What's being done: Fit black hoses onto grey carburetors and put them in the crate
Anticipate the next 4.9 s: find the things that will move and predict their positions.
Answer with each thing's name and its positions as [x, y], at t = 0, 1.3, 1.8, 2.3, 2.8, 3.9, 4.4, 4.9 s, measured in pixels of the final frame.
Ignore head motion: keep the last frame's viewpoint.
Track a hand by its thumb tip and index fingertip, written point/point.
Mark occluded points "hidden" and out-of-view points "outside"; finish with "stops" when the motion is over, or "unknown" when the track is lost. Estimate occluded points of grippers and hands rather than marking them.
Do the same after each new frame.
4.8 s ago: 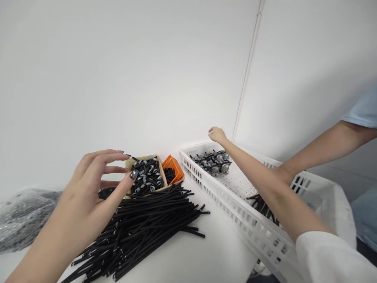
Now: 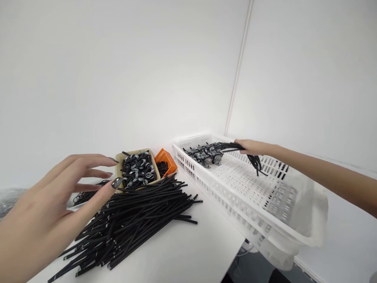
bundle of black hoses: [242, 148] [150, 218] [138, 209] [143, 211] [139, 216] [147, 209] stops
single black hose: [260, 170] [245, 179] [244, 177] [235, 163] [142, 188] hidden hidden hidden
right hand: [240, 152]/[233, 147] [232, 165]/[230, 163] [251, 181]/[245, 178] [244, 166]/[239, 165] [163, 174]/[157, 173] unknown

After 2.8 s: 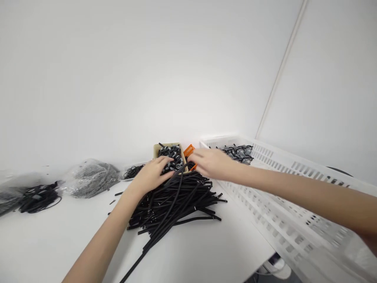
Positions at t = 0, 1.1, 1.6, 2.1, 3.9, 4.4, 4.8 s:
left hand: [174, 172]/[174, 162] [172, 173]/[172, 164] [171, 177]/[173, 167] [166, 178]/[168, 167] [169, 176]/[172, 167] stops

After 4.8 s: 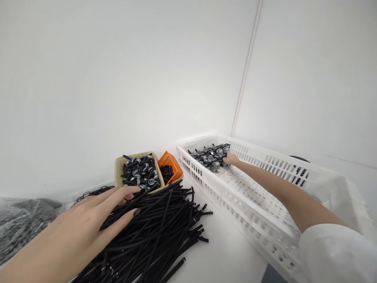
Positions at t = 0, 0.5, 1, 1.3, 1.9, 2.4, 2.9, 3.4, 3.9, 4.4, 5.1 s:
black cap with curved tube: hidden hidden hidden hidden hidden hidden hidden hidden hidden [147, 175] [139, 152]
left hand: [129, 213]/[135, 194] [129, 213]/[136, 194] [132, 211]/[138, 193] [135, 211]/[141, 192] [129, 213]/[137, 193] [131, 212]/[137, 194] [127, 212]/[136, 194] [90, 206]/[103, 192] [64, 276]/[97, 240] unknown

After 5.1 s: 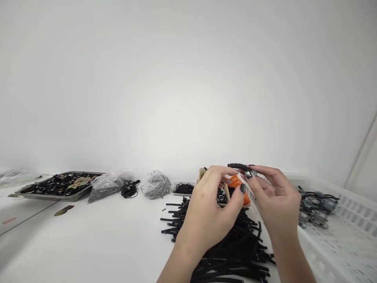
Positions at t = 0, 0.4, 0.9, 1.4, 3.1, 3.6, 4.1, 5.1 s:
black cap with curved tube: [242, 169] [248, 166] hidden hidden hidden hidden [223, 189] [235, 204]
left hand: [236, 188]/[238, 176] [253, 171]/[253, 150] [241, 180]/[230, 161] [236, 173]/[237, 160] unknown
right hand: [248, 174]/[250, 169] [245, 181]/[248, 180] unknown

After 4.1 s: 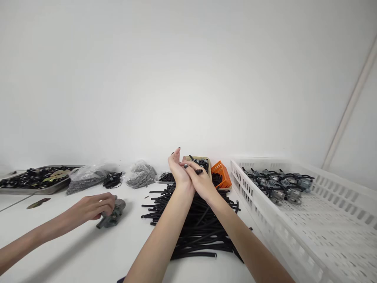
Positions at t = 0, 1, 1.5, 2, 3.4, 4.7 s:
black cap with curved tube: [196, 171] [207, 183] [214, 180] [210, 183] [198, 206] [203, 215]
grey carburetor: [112, 214] [112, 214] hidden hidden [196, 241] [196, 242]
left hand: [175, 155]/[181, 149] [112, 216]/[99, 217] unknown
right hand: [186, 167]/[178, 165] [205, 188]/[206, 197] [210, 184]/[209, 194] [205, 187]/[208, 196] [193, 209]/[197, 214] [206, 222]/[197, 222]

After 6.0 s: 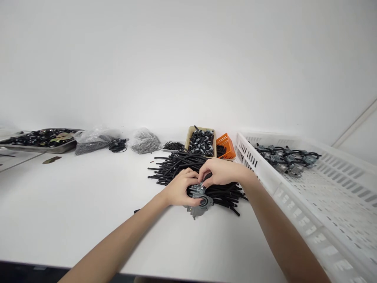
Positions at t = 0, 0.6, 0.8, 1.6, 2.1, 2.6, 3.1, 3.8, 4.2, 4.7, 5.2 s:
right hand: [205, 186]/[200, 185] [209, 170]/[206, 172] [210, 170]/[201, 169] [216, 177]/[218, 180] [212, 174]/[207, 175] [203, 170]/[211, 171] [212, 177]/[222, 180] [204, 171]/[208, 173] [212, 177]/[209, 173] [212, 183]/[204, 175] [207, 189]/[202, 186]

